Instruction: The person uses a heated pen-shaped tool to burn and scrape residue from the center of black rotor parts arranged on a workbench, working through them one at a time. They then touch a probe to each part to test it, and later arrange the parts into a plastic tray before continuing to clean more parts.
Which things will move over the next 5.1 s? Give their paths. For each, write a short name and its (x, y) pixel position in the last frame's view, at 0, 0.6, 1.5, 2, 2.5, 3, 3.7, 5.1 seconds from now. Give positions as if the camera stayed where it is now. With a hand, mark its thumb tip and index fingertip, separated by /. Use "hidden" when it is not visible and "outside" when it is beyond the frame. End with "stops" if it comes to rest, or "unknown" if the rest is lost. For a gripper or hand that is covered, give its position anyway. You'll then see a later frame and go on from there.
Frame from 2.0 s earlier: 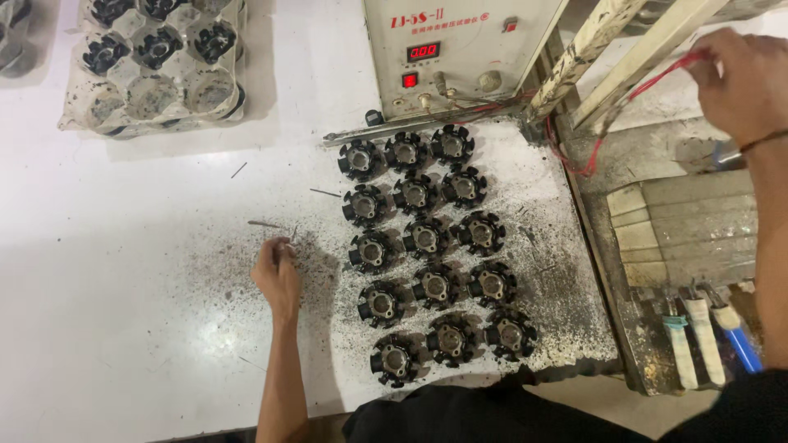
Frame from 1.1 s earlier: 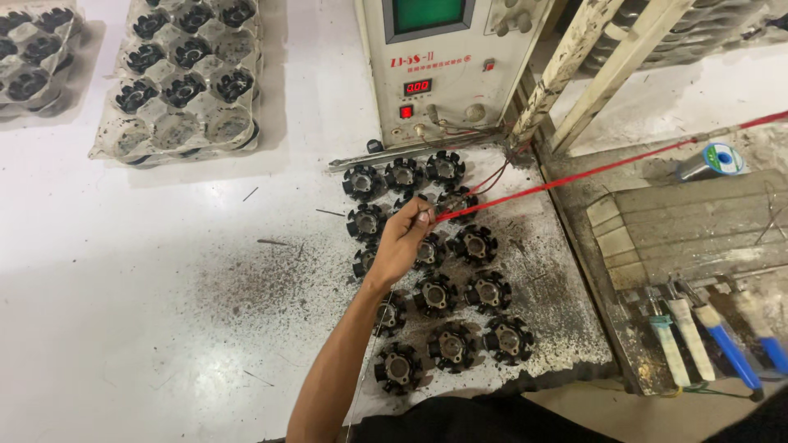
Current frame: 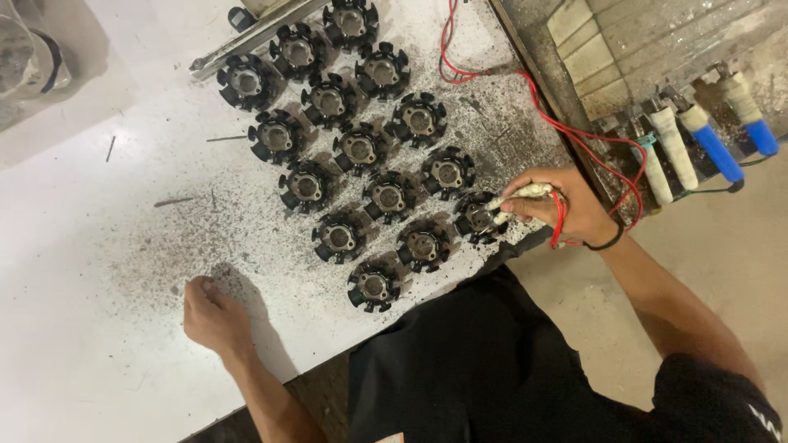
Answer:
white test probes with red leads: (523, 197) (517, 183) (451, 95) (419, 42) (416, 42) (410, 37) outside (380, 123)
right hand: (508, 211)/(506, 201) (502, 195)/(499, 180) (435, 106)/(436, 90) (401, 54)/(403, 41) (403, 57)/(402, 42) (397, 51)/(398, 38) outside (370, 131)/(369, 115)

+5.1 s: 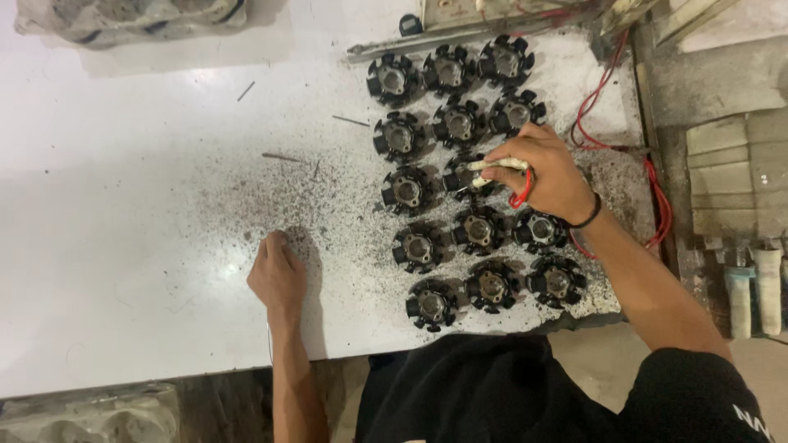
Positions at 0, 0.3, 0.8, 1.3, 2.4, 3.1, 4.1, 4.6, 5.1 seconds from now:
white test probes with red leads: (499, 167) (500, 172) (506, 228) (529, 298) (479, 291) (444, 190) (438, 102) (421, 123) (417, 61)
right hand: (487, 171)/(491, 157) (486, 178)/(491, 165) (496, 235)/(498, 222) (516, 307)/(521, 293) (461, 300)/(464, 287) (434, 202)/(437, 190) (420, 120)/(427, 106) (414, 126)/(417, 117) (401, 69)/(409, 57)

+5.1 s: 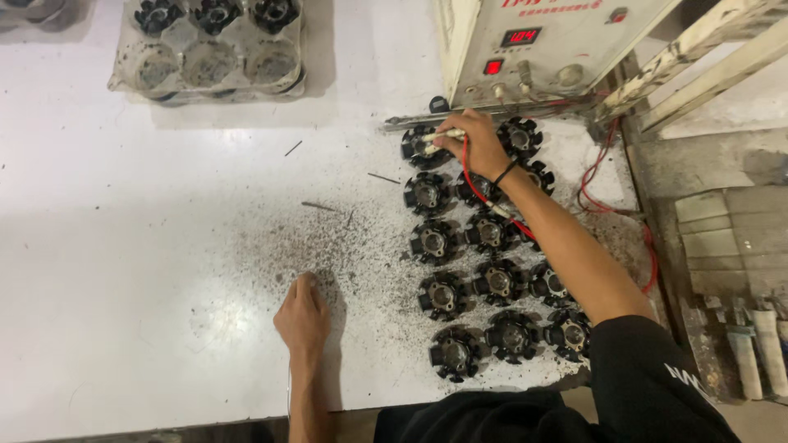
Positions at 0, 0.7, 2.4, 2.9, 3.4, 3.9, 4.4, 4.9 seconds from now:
white test probes with red leads: (446, 137) (525, 140) outside hidden hidden hidden hidden hidden
teal-collared soldering iron: (745, 359) (745, 359) (745, 359) (736, 347) (624, 329) (476, 306) (484, 306) (476, 289)
thin solder wire: hidden hidden hidden hidden (314, 409) (353, 294) (356, 288) (380, 279)
black rotor part: (422, 146) (422, 146) (425, 146) (329, 258) (331, 266) (371, 315) (363, 319) (367, 322)
left hand: (311, 288)/(313, 277) (310, 287)/(312, 277) (398, 164)/(423, 144) (338, 283)/(323, 248) (346, 293)/(315, 244) (389, 334)/(357, 285) (388, 337)/(364, 288) (369, 314)/(378, 284)
right hand: (431, 142)/(438, 133) (513, 147)/(516, 138) outside (724, 355)/(755, 363) unknown

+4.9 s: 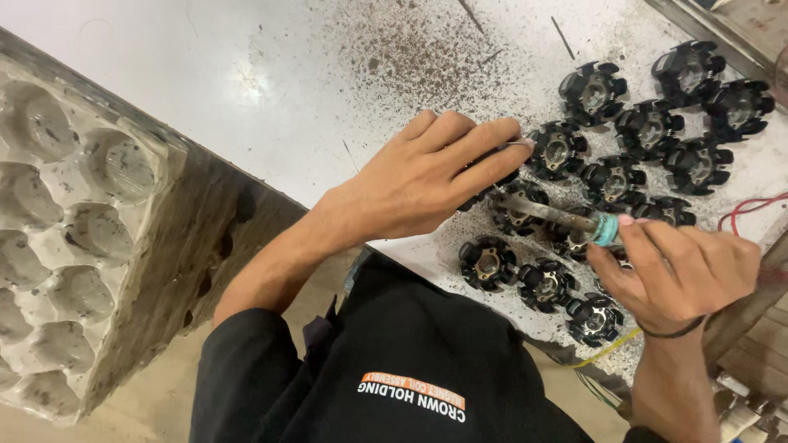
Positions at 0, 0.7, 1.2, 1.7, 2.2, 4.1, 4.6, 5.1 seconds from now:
teal-collared soldering iron: (603, 229) (571, 213) (568, 224) (550, 233) (636, 247) hidden hidden (713, 423)
thin solder wire: (517, 143) (500, 146) (510, 156) (513, 153) hidden hidden hidden hidden
black rotor part: (486, 178) (471, 176) hidden hidden hidden hidden outside outside
left hand: (465, 170)/(517, 146) (451, 173)/(490, 148) (465, 179)/(508, 158) (456, 168)/(509, 152) (509, 160)/(545, 138) outside outside (336, 66)/(350, 32)
right hand: (598, 239)/(624, 222) (578, 222)/(588, 208) (579, 236)/(593, 222) (563, 247)/(577, 230) (587, 234)/(606, 213) unknown

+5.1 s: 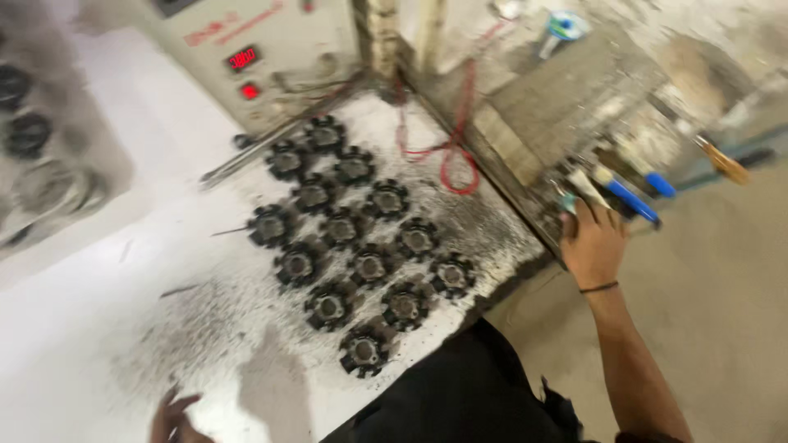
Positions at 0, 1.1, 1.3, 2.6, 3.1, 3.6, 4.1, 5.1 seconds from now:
black rotor part: (270, 226) (270, 226) (263, 220) (177, 434) outside outside outside (68, 344)
black rotor part: (297, 265) (297, 265) (297, 265) (297, 265) hidden hidden hidden (190, 302)
black rotor part: (364, 353) hidden hidden hidden hidden hidden hidden (343, 340)
left hand: (162, 406)/(142, 386) outside/(229, 430) outside/(221, 431) outside outside unknown
right hand: (570, 213)/(578, 204) (181, 288)/(177, 276) (262, 234)/(234, 198) (237, 401)/(187, 398) outside outside outside (228, 292)/(222, 272)

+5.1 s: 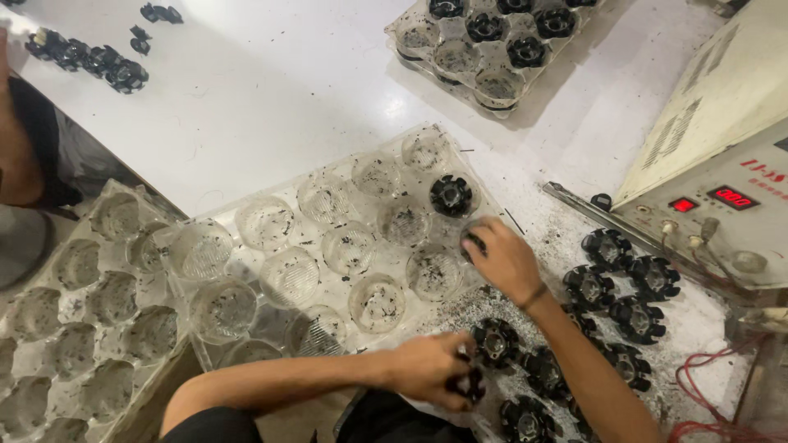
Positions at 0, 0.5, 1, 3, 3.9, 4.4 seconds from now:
black rotor part: (475, 245) (497, 243) stops
black rotor part: (495, 341) (443, 276) (477, 261) stops
black rotor part: (465, 381) (433, 153) (449, 148) (455, 145) stops
black rotor part: (576, 325) (576, 325) hidden (577, 278) (409, 159) (413, 167)
black rotor part: (544, 369) (544, 369) hidden hidden (445, 214) (445, 214)
black rotor part: (589, 287) (589, 287) (589, 287) (589, 287) (589, 287) (456, 315)
left hand: (458, 402)/(459, 374) (456, 172)/(430, 156) (477, 162)/(449, 149) unknown
right hand: (461, 249)/(472, 235) (434, 297)/(440, 256) (576, 249)/(622, 240) (558, 302)/(577, 272) (389, 193)/(407, 162) (518, 216)/(515, 205)

